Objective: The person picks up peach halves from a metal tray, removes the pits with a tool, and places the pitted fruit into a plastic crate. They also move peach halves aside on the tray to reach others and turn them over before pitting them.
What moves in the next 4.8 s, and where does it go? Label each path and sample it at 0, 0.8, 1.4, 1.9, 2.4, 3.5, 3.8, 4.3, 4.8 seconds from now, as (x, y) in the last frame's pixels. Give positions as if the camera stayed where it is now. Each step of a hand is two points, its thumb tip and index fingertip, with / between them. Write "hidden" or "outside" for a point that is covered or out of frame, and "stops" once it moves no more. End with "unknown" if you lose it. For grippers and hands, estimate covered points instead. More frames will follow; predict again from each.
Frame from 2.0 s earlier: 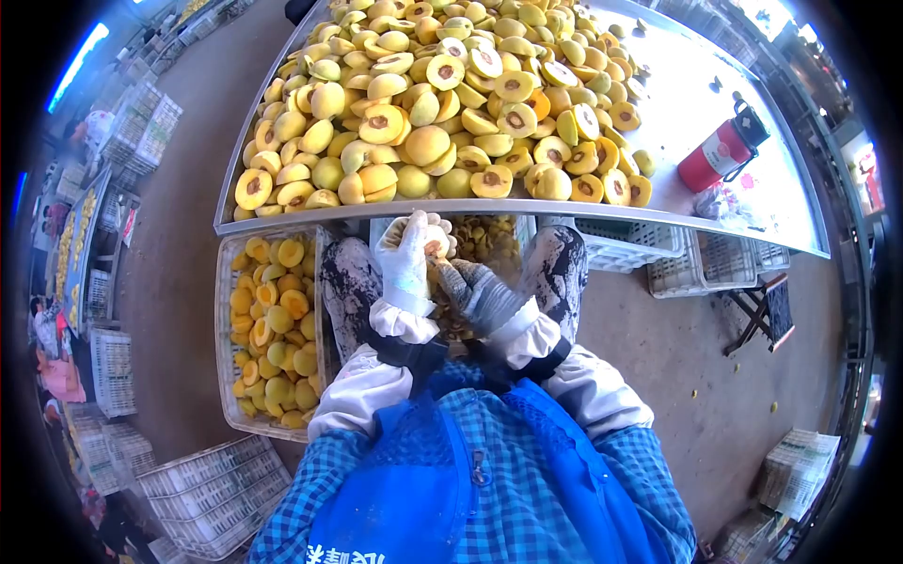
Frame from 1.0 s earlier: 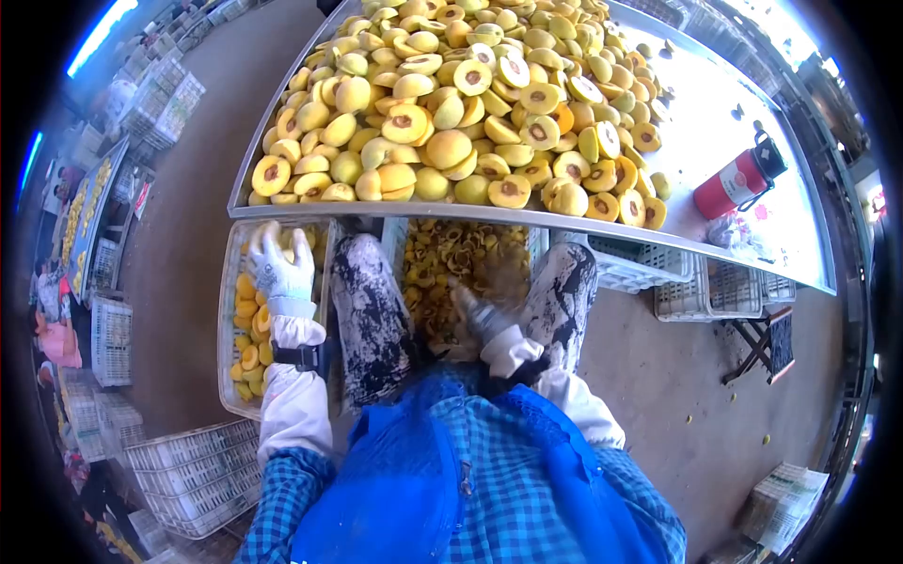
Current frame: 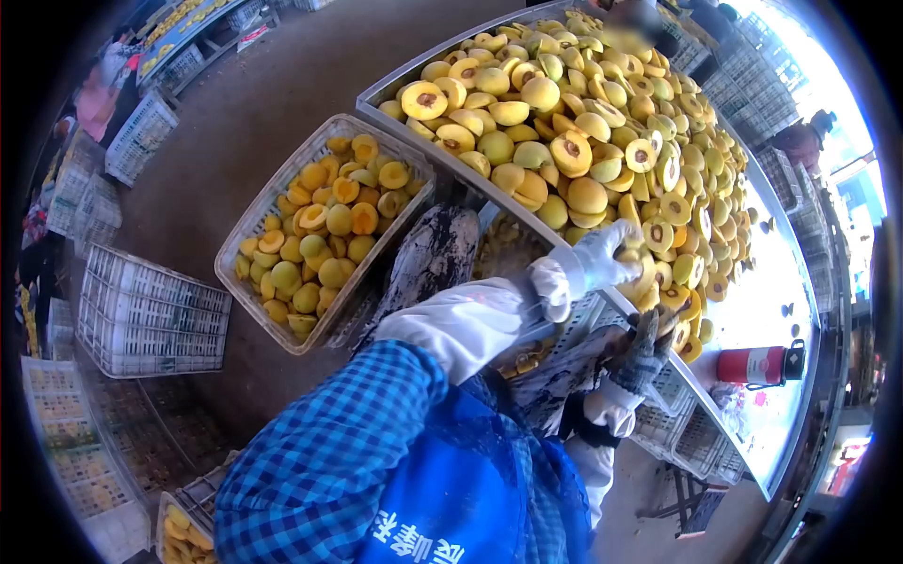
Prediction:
pitting tool: (669, 319) (556, 284) (555, 305) (533, 318) hidden (469, 239) (483, 254) (486, 284) (515, 308)
yellow peach half: (628, 262) (555, 278) (560, 291) (548, 305) (366, 182) (418, 190) (467, 233) (486, 257) (368, 180)
left hand: (634, 271)/(635, 249) (540, 242)/(561, 250) (560, 255)/(573, 273) (559, 280)/(563, 292) (368, 161)/(375, 165) (421, 184)/(428, 172) (467, 224)/(479, 216) (497, 252)/(497, 239) (375, 170)/(368, 164)
right hand: (643, 316)/(653, 310) (546, 310)/(549, 298) (550, 324)/(551, 308) (534, 326)/(517, 344) (505, 314)/(490, 327) (465, 252)/(480, 244) (483, 270)/(503, 266) (485, 292)/(485, 289) (509, 326)/(516, 330)

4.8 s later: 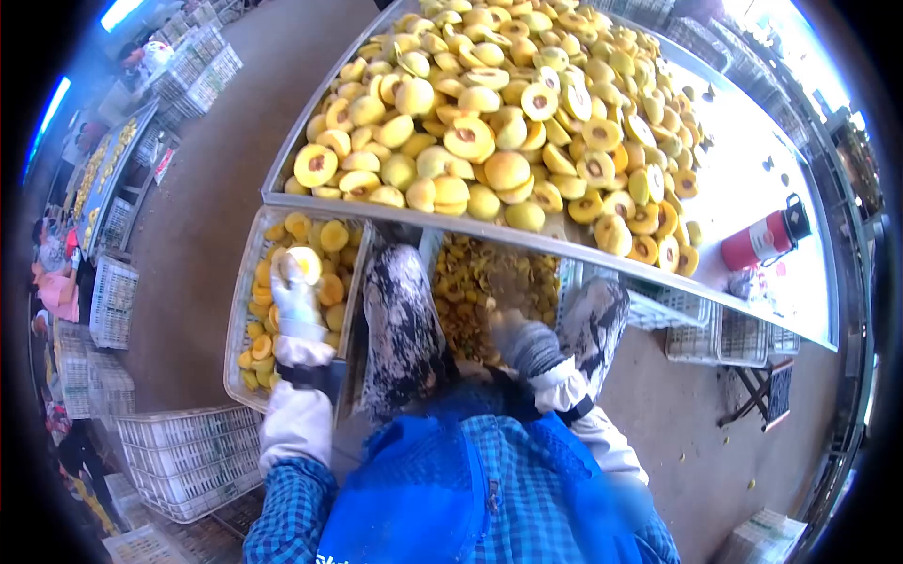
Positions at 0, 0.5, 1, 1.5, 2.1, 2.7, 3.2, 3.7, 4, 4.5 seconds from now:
pitting tool: (492, 309) (485, 305) (539, 287) (512, 271) (500, 286) (502, 295) (502, 323) (493, 323) (489, 323) (483, 322)
yellow peach half: (468, 138) (468, 138) (478, 162) (490, 256) (496, 269) (498, 272) (496, 288) (333, 271) (243, 264) (247, 282)
left hand: (299, 257)/(294, 252) (466, 141)/(438, 121) (495, 159)/(481, 134) (473, 229)/(495, 226) (479, 240)/(500, 248) (489, 241)/(509, 254) (489, 252)/(519, 271) (339, 257)/(326, 247) (279, 243)/(269, 243) (333, 165)/(313, 149)
right hand: (494, 328)/(504, 327) (488, 323)/(500, 317) (532, 302)/(525, 310) (515, 298)/(518, 286) (499, 316)/(495, 295) (497, 322)/(493, 302) (515, 312)/(495, 347) (496, 320)/(490, 337) (482, 330)/(483, 332) (480, 318)/(480, 324)

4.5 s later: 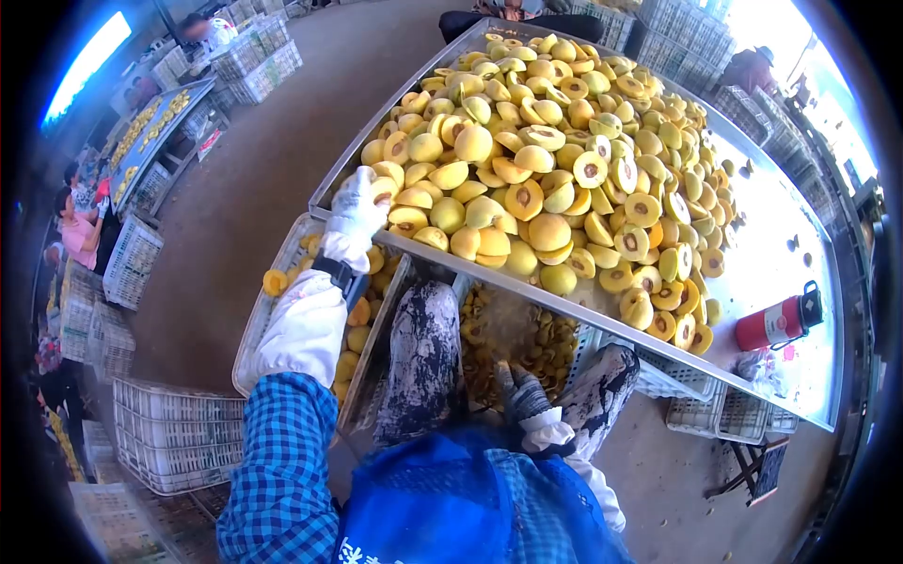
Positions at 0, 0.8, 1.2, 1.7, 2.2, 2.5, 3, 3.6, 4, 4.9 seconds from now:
pitting tool: (502, 372) (486, 318) (486, 330) (506, 366) (494, 372) (491, 373) (497, 347) (487, 373) (493, 398) (514, 385)
yellow peach half: (381, 188) (470, 311) (483, 319) (501, 353) (493, 341) (492, 334) (487, 326) (492, 350) (480, 340) (404, 301)
left hand: (386, 196)/(370, 176) (443, 288)/(468, 279) (463, 305)/(476, 295) (504, 335)/(521, 328) (494, 325)/(506, 320) (474, 305)/(506, 309) (472, 304)/(489, 298) (474, 327)/(500, 326) (472, 318)/(497, 318) (377, 283)/(385, 279)
right hand: (500, 368)/(499, 373) (482, 340)/(489, 329) (486, 358)/(491, 343) (508, 377)/(509, 397) (499, 370)/(489, 396) (502, 380)/(489, 398) (500, 365)/(496, 368) (496, 381)/(488, 409) (505, 397)/(504, 402) (510, 391)/(523, 389)

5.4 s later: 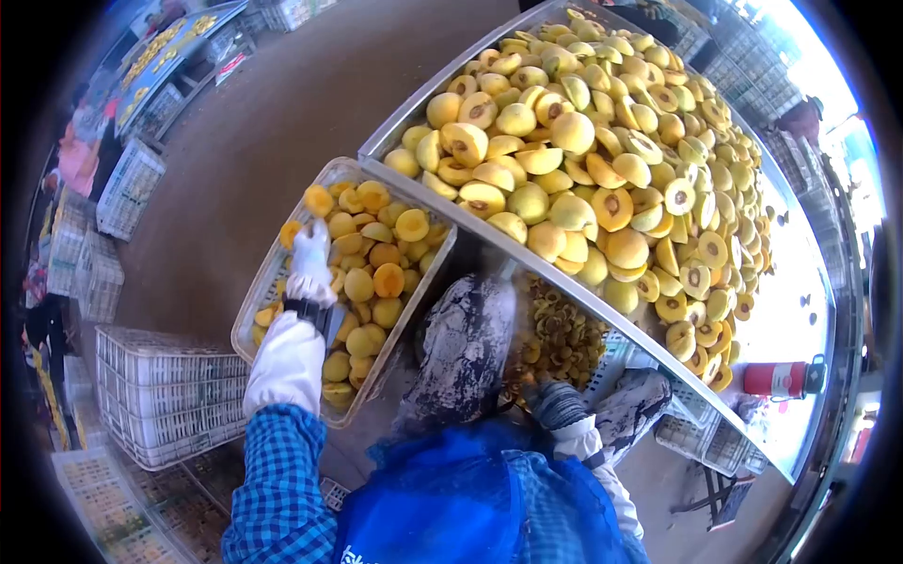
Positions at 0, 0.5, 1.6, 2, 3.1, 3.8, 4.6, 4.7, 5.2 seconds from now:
pitting tool: (526, 389) (539, 389) (590, 343) (576, 349) (565, 360) (580, 393) (515, 349) (511, 334) hidden
yellow peach half: (463, 142) (466, 140) (560, 311) (565, 330) (555, 341) (575, 365) (479, 310) (498, 306) (391, 279)
left hand: (322, 217)/(319, 225) (455, 157)/(477, 117) (554, 281)/(584, 283) (566, 306)/(585, 310) (567, 311)/(576, 315) (591, 346)/(597, 350) (449, 279)/(478, 274) (465, 272)/(495, 272) (370, 256)/(378, 249)
right hand: (525, 383)/(540, 386) (533, 396)/(548, 390) (590, 363)/(593, 357) (578, 366)/(581, 359) (570, 368)/(548, 377) (578, 400)/(557, 406) (514, 358)/(523, 355) (514, 354)/(528, 349) (521, 379)/(530, 375)

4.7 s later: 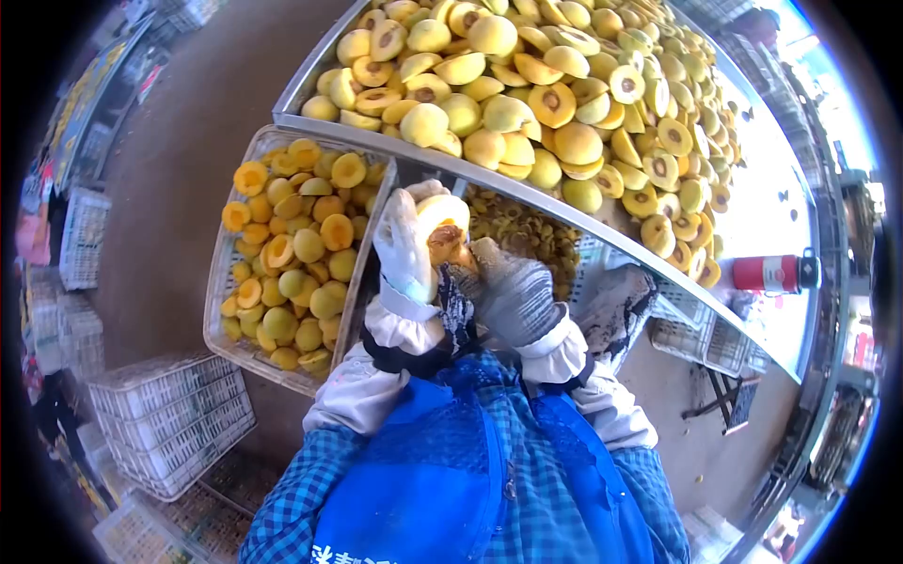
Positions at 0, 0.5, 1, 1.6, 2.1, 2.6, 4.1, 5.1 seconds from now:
pitting tool: (461, 252) hidden hidden (501, 296) (546, 239) (521, 261) (508, 298) (563, 259)
yellow peach half: (442, 226) (329, 228) hidden hidden hidden hidden hidden hidden
yellow peach half: (423, 124) (423, 124) (423, 124) (431, 124) (509, 212) (503, 241) hidden hidden
yellow peach half: (505, 116) (505, 116) (505, 116) (505, 116) (505, 116) (505, 116) (508, 113) (523, 228)
left hand: (391, 194)/(428, 188) (305, 211)/(313, 202) (287, 133)/(268, 121) (447, 146)/(441, 97) (503, 181)/(534, 181) (489, 204)/(521, 214) (524, 141)/(536, 95) (546, 205)/(566, 213)
right hand: (469, 274)/(484, 265) (494, 302)/(503, 297) (499, 291)/(512, 293) (499, 300)/(506, 295) (551, 260)/(552, 256) (525, 281)/(529, 275) (508, 299)/(502, 302) (555, 291)/(557, 267)

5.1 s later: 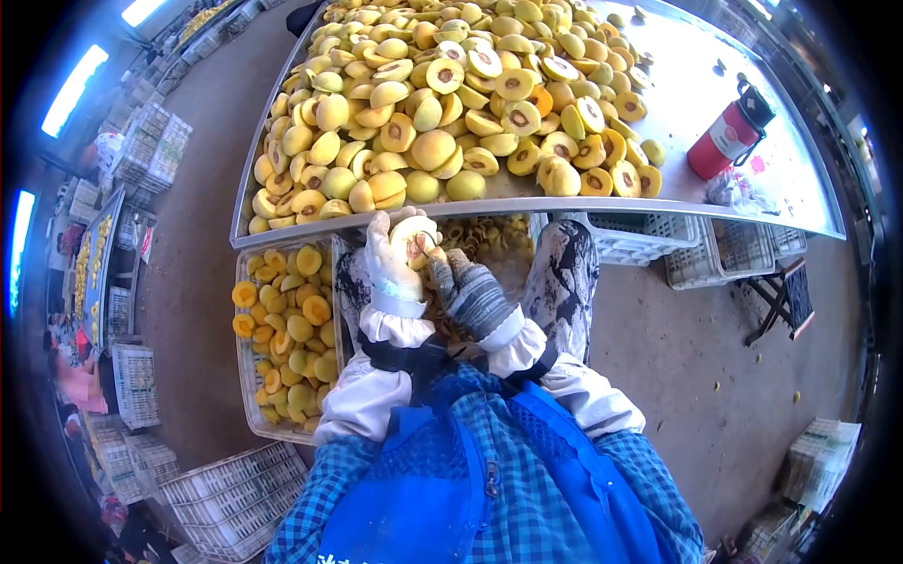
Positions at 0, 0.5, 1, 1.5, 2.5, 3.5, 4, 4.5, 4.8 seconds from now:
pitting tool: (430, 248) (437, 264) (439, 277) (443, 298) (422, 306) (444, 258) (434, 295) (454, 257) (453, 260)
yellow peach half: (413, 241) (426, 244) (433, 249) (434, 270) (423, 276) (423, 256) (426, 266) (429, 252) (424, 252)
left hand: (378, 216)/(409, 212) (393, 220)/(416, 219) (404, 226)/(429, 228) (411, 239)/(437, 247) (395, 244)/(417, 241) (399, 232)/(421, 222) (403, 235)/(433, 233) (402, 229)/(433, 219) (399, 233)/(420, 220)
right hand: (436, 277)/(432, 257) (443, 306)/(433, 266) (440, 296)/(434, 300) (446, 287)/(437, 314) (430, 315)/(434, 344) (448, 273)/(444, 279) (442, 303)/(446, 313) (443, 279)/(451, 243) (443, 289)/(445, 261)

